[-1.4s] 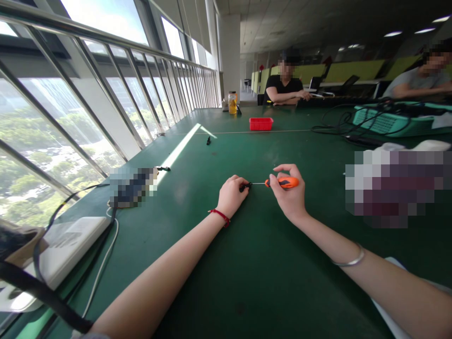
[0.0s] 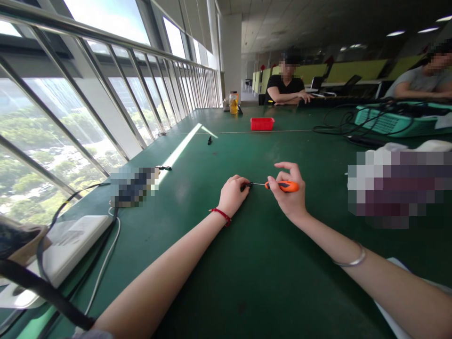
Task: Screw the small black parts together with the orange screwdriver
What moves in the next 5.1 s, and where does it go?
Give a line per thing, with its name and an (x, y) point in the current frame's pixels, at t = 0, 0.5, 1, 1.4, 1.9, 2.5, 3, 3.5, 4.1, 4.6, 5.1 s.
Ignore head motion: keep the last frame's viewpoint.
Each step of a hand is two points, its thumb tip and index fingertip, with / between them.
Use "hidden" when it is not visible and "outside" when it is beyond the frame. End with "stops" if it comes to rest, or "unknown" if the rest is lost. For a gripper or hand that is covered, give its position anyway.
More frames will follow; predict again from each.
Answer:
orange and black screwdriver: (281, 186) (282, 182) (284, 176) (282, 184) (281, 185) (283, 185) (283, 185) (282, 182) (280, 177) (279, 167) (267, 182)
right hand: (268, 178)/(275, 171) (269, 179)/(281, 165) (271, 177)/(285, 162) (270, 176)/(274, 176) (269, 177)/(272, 179) (270, 176)/(274, 176) (271, 177)/(277, 169) (272, 177)/(283, 163) (277, 174)/(285, 168) (275, 173)/(276, 165) (268, 187)/(265, 185)

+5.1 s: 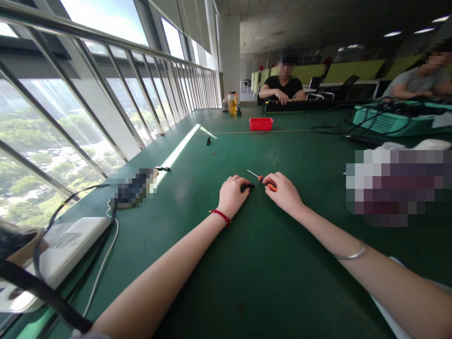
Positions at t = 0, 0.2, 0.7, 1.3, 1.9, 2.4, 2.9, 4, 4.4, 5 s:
small black part: (247, 186) (250, 186) (252, 187) (255, 188) (254, 188) (255, 186) (257, 188) (257, 187) (257, 188) (245, 186)
left hand: (248, 189)/(250, 187) (251, 188)/(255, 187) (256, 190)/(258, 190) (256, 189)/(259, 189) (254, 189)/(258, 188) (253, 186)/(257, 186) (254, 185)/(257, 187) (257, 185)/(257, 183) (256, 191)/(257, 190) (243, 191)/(244, 191)
right hand: (267, 187)/(264, 185) (261, 191)/(258, 185) (261, 190)/(258, 188) (261, 190)/(259, 189) (259, 192)/(258, 190) (259, 191)/(256, 181) (262, 186)/(258, 185) (263, 183)/(261, 184) (266, 185)/(262, 182) (273, 181)/(267, 177)

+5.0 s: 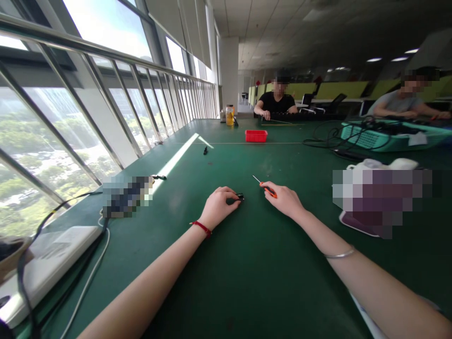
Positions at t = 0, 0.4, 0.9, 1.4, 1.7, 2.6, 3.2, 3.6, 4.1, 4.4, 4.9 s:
orange and black screwdriver: (267, 188) (266, 191) (265, 192) (264, 192) (265, 191) (265, 191) (265, 191) (265, 187) (277, 161) (282, 165) (272, 173)
small black part: (239, 197) (171, 194) (166, 195) (166, 194) (166, 194) (166, 194) (167, 195) (216, 201) (247, 194) stops
left hand: (237, 202)/(238, 202) (173, 196)/(170, 198) (164, 193)/(161, 195) (165, 194)/(162, 196) (165, 193)/(162, 195) (164, 193)/(163, 194) (164, 193)/(163, 194) (218, 202)/(218, 202) (246, 197)/(248, 196) stops
right hand: (267, 192)/(261, 188) (264, 196)/(260, 190) (264, 197)/(259, 190) (263, 197)/(259, 190) (263, 197)/(259, 190) (263, 197)/(259, 190) (263, 197)/(259, 190) (265, 193)/(263, 186) (275, 154)/(279, 158) (279, 156)/(283, 162) (269, 165)/(272, 170)

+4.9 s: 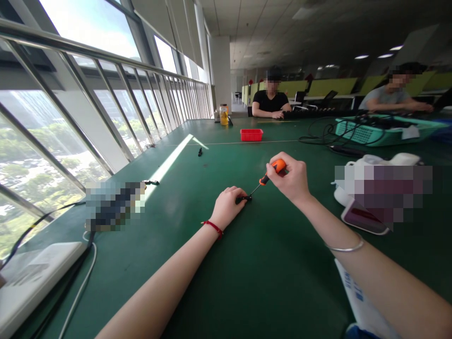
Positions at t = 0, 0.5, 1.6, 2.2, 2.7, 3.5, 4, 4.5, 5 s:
orange and black screwdriver: (270, 174) (268, 173) (268, 175) (260, 180) (266, 177) stops
right hand: (267, 167)/(271, 172) (263, 166)/(269, 171) (267, 168)/(266, 164) (252, 179)/(258, 180) (260, 170)/(266, 177) (260, 169)/(266, 178) (259, 166)/(266, 178) (265, 167)/(266, 166) (261, 165)/(266, 168)

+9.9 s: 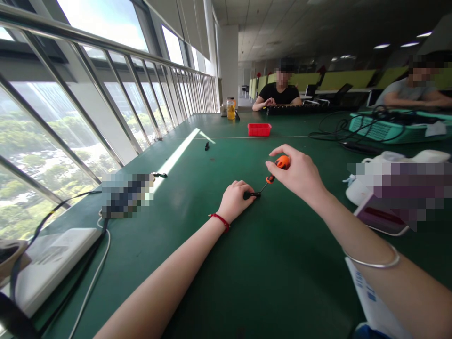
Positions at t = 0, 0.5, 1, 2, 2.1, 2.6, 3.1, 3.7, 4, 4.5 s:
right hand: (268, 164)/(272, 158) (269, 166)/(273, 154) (267, 164)/(274, 153) (267, 162)/(273, 164) (269, 165)/(271, 160) (266, 168)/(269, 153) (267, 165)/(272, 149) (264, 165)/(270, 161) (267, 165)/(272, 172) (263, 168)/(269, 175)

